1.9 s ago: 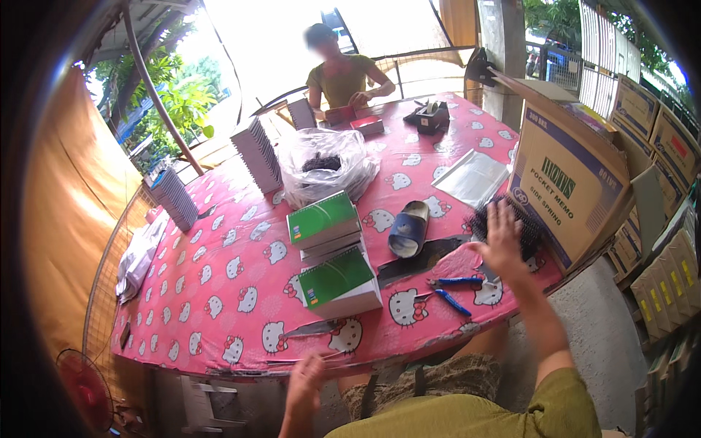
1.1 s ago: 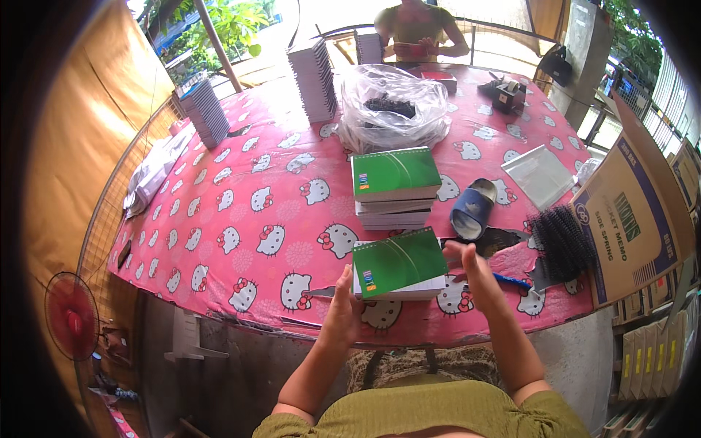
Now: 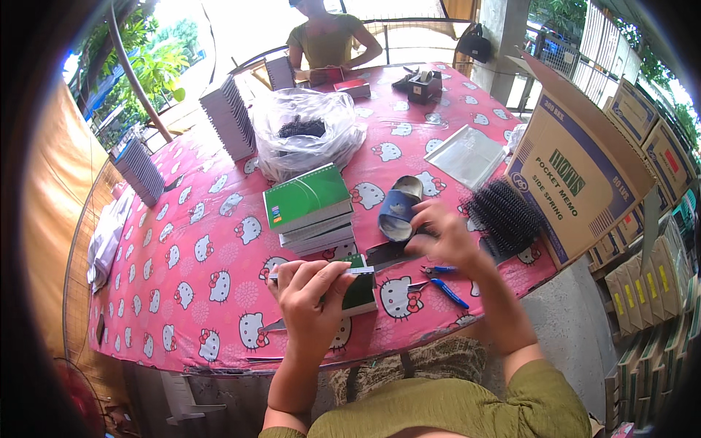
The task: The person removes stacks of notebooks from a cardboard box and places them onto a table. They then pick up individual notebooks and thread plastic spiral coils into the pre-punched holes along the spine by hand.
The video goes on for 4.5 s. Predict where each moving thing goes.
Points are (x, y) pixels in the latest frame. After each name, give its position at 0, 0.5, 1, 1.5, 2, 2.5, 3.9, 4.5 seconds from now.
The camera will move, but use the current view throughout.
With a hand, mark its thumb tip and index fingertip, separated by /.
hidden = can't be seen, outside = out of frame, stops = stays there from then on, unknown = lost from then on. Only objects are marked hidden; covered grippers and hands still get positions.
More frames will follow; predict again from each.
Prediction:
green pocket notebook: (326, 274) (325, 272) (325, 275) (320, 280) (327, 281) (334, 282) (344, 287) (333, 290)
blue slide sandal: (401, 208) (401, 208) (401, 208) (401, 208) (405, 198) (441, 207) (416, 190) (415, 223)
black plastic spiral coil: hidden (443, 221) (404, 261) (397, 271) (407, 272) (409, 273) (346, 271) (356, 295)
left hand: (349, 274)/(342, 263) (357, 271)/(345, 262) (359, 274)/(348, 263) (358, 283)/(346, 269) (354, 281)/(338, 268) (367, 282)/(348, 274) (318, 289)/(307, 268) (362, 324)/(347, 318)
right hand: (413, 240)/(417, 219) (440, 221)/(432, 208) (394, 269)/(383, 254) (378, 274)/(376, 258) (422, 218)/(427, 200) (416, 238)/(408, 219) (418, 216)/(417, 200) (439, 296)/(446, 271)

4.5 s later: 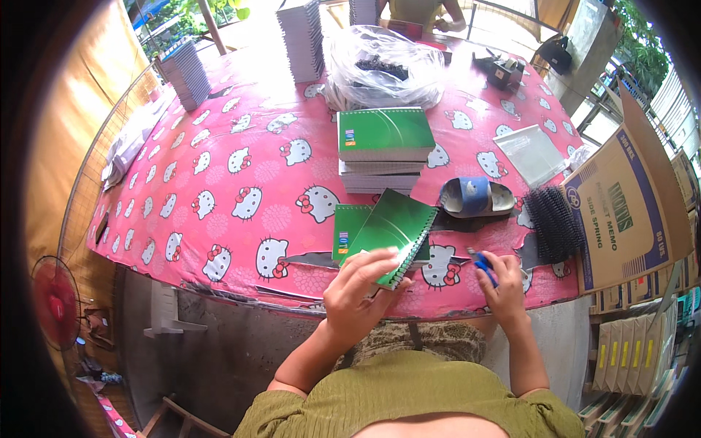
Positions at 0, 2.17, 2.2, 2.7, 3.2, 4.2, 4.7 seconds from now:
green pocket notebook: (392, 235) (285, 246) stops
green pocket notebook: hidden (390, 221) (389, 219) (384, 216) (390, 219) (409, 219) (415, 230)
blue slide sandal: (476, 198) (476, 198) (476, 198) (476, 198) (476, 198) (479, 198) (445, 181)
black plastic spiral coil: (414, 249) (267, 244) stops
black plastic spiral coil: hidden (480, 230) (480, 228) (466, 217) (465, 219) (478, 238) (441, 222)
left hand: (405, 281)/(396, 270) (408, 220)/(407, 212) (409, 222)/(410, 214) (416, 222)/(407, 204) (422, 228)/(411, 213) (440, 235)/(423, 215) (397, 220)/(388, 196)
right hand: (475, 276)/(487, 254) (464, 240)/(466, 218) (461, 240)/(464, 218) (448, 225)/(445, 217) (441, 222)/(450, 213) (491, 208)/(485, 188) (466, 197)/(458, 163)

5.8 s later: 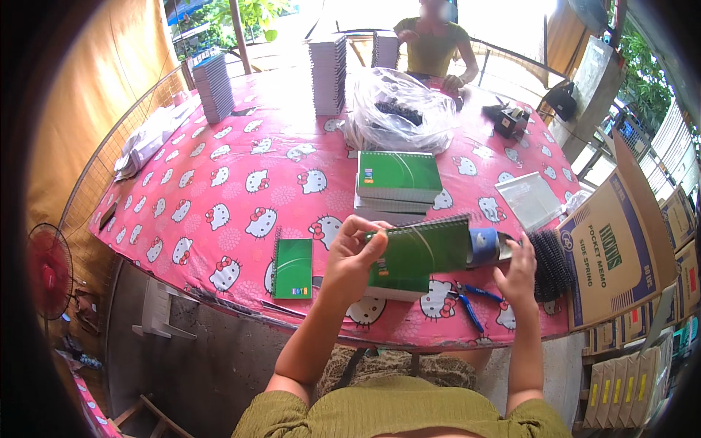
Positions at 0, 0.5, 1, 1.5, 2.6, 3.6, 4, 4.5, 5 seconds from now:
green pocket notebook: (422, 249) (404, 261) (401, 258) (402, 260) (308, 274) (301, 265) stops
green pocket notebook: hidden hidden hidden hidden (386, 266) (389, 257) (393, 255) (402, 260) (406, 259)
blue-handled cutting pliers: (472, 302) (461, 309) (450, 313) (442, 311) (474, 307) stops
black plastic spiral coil: (418, 226) (427, 266) (425, 263) (427, 266) hidden (278, 263) stops
black plastic spiral coil: hidden hidden hidden hidden hidden (466, 258) (462, 262) (478, 278) (471, 279)
left hand: (387, 239)/(378, 228) (410, 298)/(410, 295) (417, 295)/(403, 290) (415, 300)/(408, 296) (335, 236)/(334, 222) (413, 264)/(414, 250) (420, 264)/(417, 246) (425, 273)/(422, 258) (429, 272)/(421, 256)
right hand: (502, 264)/(511, 243) (466, 313)/(485, 289) (442, 335)/(453, 304) (435, 332)/(437, 310) (529, 257)/(533, 254) (456, 265)/(464, 251) (445, 264)/(448, 254) (502, 247)/(505, 224) (494, 230)/(484, 227)

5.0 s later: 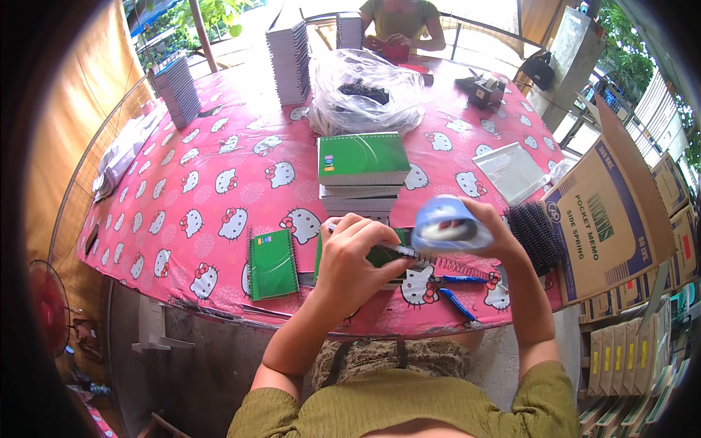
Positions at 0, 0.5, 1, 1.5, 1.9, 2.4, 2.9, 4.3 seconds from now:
green pocket notebook: (378, 247) (388, 247) (400, 244) (381, 243) (385, 245) (387, 252) (385, 247) (390, 243)
blue slide sandal: (450, 226) (422, 211) (445, 216) (440, 232) stops
black plastic spiral coil: (449, 264) (465, 260) (448, 234) (436, 219) (414, 238) (405, 247) (397, 241) (393, 231)
left hand: (404, 259)/(392, 244) (383, 247)/(365, 223) (385, 241)/(375, 220) (377, 237)/(362, 229) (393, 246)/(378, 230) (389, 251)/(378, 238) (398, 251)/(381, 234) (369, 247)/(354, 228)
right hand: (472, 207)/(461, 204) (437, 228)/(433, 206) (467, 224)/(471, 203) (379, 291)/(406, 226) (416, 248)/(422, 233) (428, 241)/(433, 233) (407, 271)/(414, 242) (411, 306)/(434, 247)

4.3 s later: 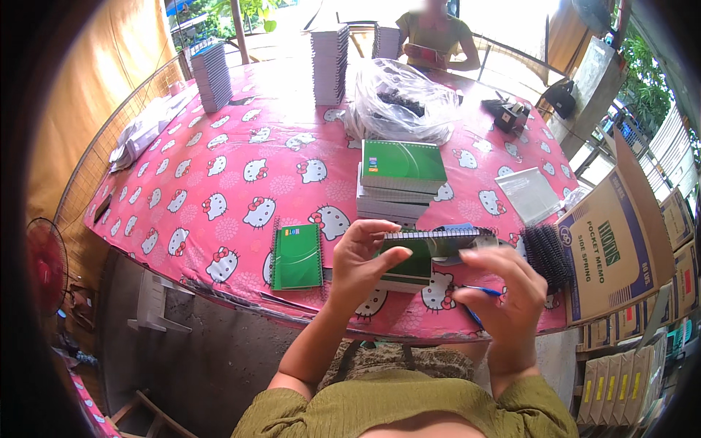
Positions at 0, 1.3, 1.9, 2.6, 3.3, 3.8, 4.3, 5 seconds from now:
green pocket notebook: (425, 245) (290, 238) (300, 252) stops
blue-handled cutting pliers: (473, 300) (484, 290) (487, 300) stops
black plastic spiral coil: (432, 233) (265, 227) (281, 248) stops
black plastic spiral coil: hidden hidden hidden hidden hidden (478, 254) (467, 251) (463, 259)
left hand: (403, 248)/(392, 228) (263, 258)/(254, 271) (559, 389)/(575, 369) (482, 338)/(510, 292) (413, 237)/(413, 224) (423, 252)/(419, 233) (425, 251)/(414, 237) (420, 261)/(414, 245)
right hand: (446, 302)/(471, 250) (480, 302)/(491, 285) (523, 276)/(532, 261) (538, 252)/(542, 248) (521, 251)/(528, 246) (470, 258)/(470, 240) (460, 262)/(452, 244) (439, 263)/(452, 245)

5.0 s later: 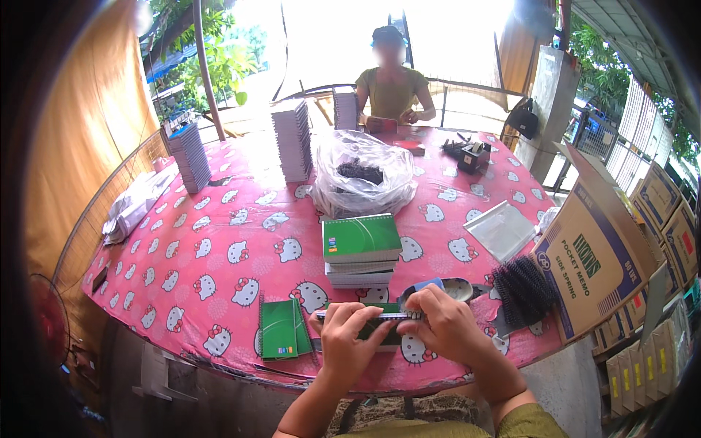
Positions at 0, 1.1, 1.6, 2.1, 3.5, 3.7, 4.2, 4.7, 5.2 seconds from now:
green pocket notebook: (364, 319) (364, 323) (381, 322) (398, 318) (351, 292) (370, 321) (371, 324) (265, 319) (281, 329)
blue slide sandal: (436, 292) (436, 292) (436, 275) (419, 279) (452, 288) stops
blue-handled cutting pliers: (455, 348) (455, 348) (455, 348) (455, 348) (455, 348) (449, 344) (400, 366) (456, 333) (456, 338)
black plastic spiral coil: (425, 316) (422, 324) (442, 323) (410, 313) (368, 291) (392, 327) (395, 328) (276, 321) (300, 328)
left hand: (387, 324)/(378, 311) (389, 330)/(381, 317) (391, 322)/(377, 309) (397, 322)/(381, 301) (343, 328)/(338, 325) (388, 351)/(378, 342) (387, 354)/(383, 347) (262, 304)/(254, 284) (295, 305)/(293, 285)
right hand: (402, 324)/(412, 306) (409, 322)/(409, 314) (457, 298)/(456, 279) (434, 287)/(436, 269) (456, 330)/(471, 299) (450, 356)/(459, 335) (411, 375)/(407, 362) (450, 337)/(461, 319) (506, 300)/(517, 286)

